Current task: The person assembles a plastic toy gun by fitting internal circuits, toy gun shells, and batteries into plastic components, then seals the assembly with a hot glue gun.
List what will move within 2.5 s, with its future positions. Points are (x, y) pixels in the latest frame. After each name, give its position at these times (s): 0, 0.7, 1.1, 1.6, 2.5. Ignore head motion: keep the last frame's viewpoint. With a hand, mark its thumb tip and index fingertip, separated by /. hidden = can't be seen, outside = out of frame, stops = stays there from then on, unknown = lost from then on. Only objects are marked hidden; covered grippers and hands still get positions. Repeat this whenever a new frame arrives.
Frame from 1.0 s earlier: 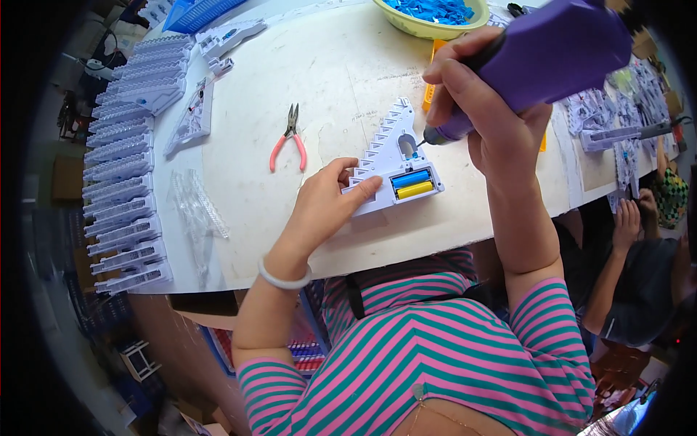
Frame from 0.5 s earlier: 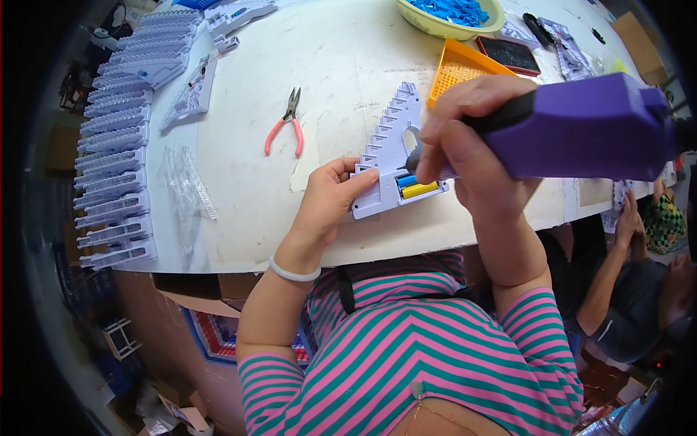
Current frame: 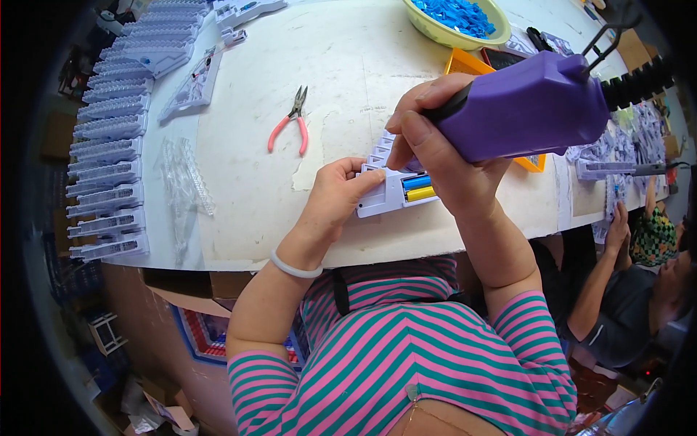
purple electric screwdriver: (510, 111) (480, 104) (468, 89) (570, 77) (548, 77)
white toy gun shell with batteries: (387, 174) (386, 182) (388, 180) (392, 163) (397, 156)
left hand: (382, 172)/(382, 167) (382, 171)/(380, 167) (382, 170)/(381, 164) (372, 163)/(368, 165) (363, 163)/(362, 132)
right hand: (402, 122)/(420, 100) (374, 130)/(383, 114) (375, 126)/(380, 109) (533, 61)/(534, 57) (512, 67)/(512, 62)

